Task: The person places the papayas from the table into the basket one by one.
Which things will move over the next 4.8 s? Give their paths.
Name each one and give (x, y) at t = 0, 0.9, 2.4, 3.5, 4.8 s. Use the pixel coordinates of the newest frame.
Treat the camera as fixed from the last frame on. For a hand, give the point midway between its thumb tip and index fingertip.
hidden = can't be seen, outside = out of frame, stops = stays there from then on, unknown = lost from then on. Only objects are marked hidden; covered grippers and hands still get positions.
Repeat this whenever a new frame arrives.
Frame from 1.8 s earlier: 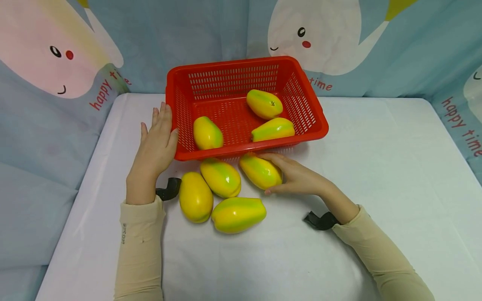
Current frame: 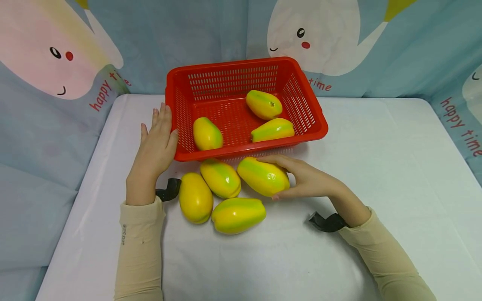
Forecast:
yellow-green papaya: (264, 177) (264, 177) (258, 148) (241, 118) (238, 124)
right hand: (260, 180) (262, 182) (258, 152) (235, 119) (231, 123)

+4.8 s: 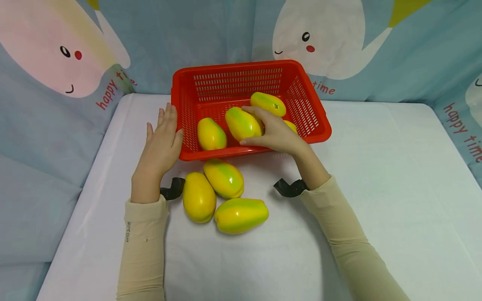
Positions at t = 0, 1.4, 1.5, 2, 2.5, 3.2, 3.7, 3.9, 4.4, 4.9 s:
yellow-green papaya: (241, 216) (241, 216) (241, 216) (241, 216) (241, 216) (241, 216) (242, 217) (242, 217) (252, 212) (262, 202)
right hand: (236, 124) (250, 141) (252, 146) (254, 178) (251, 194) (248, 205) (247, 216) (245, 216) (256, 207) (262, 198)

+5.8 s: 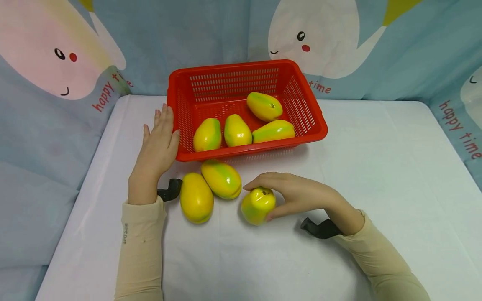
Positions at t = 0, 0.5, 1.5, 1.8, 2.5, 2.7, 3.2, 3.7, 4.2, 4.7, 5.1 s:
yellow-green papaya: (258, 206) (254, 205) (255, 213) (256, 215) (258, 212) (260, 208) (264, 197) (266, 180) (273, 149) (269, 125) (261, 107)
right hand: (251, 207) (244, 209) (248, 220) (249, 221) (251, 219) (253, 214) (256, 202) (259, 185) (268, 148) (263, 124) (256, 106)

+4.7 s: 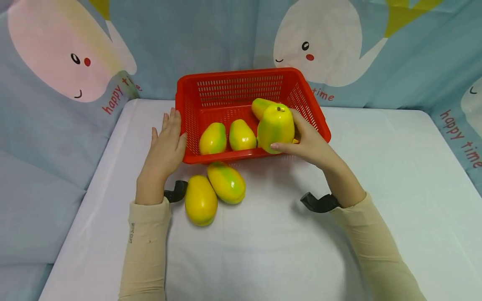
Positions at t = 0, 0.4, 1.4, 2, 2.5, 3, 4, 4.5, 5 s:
yellow-green papaya: (276, 129) (268, 112) (262, 112) (254, 115) (226, 113) stops
right hand: (269, 128) (261, 111) (256, 113) (258, 115) (259, 116) (259, 115) (257, 128) (250, 154) (241, 172)

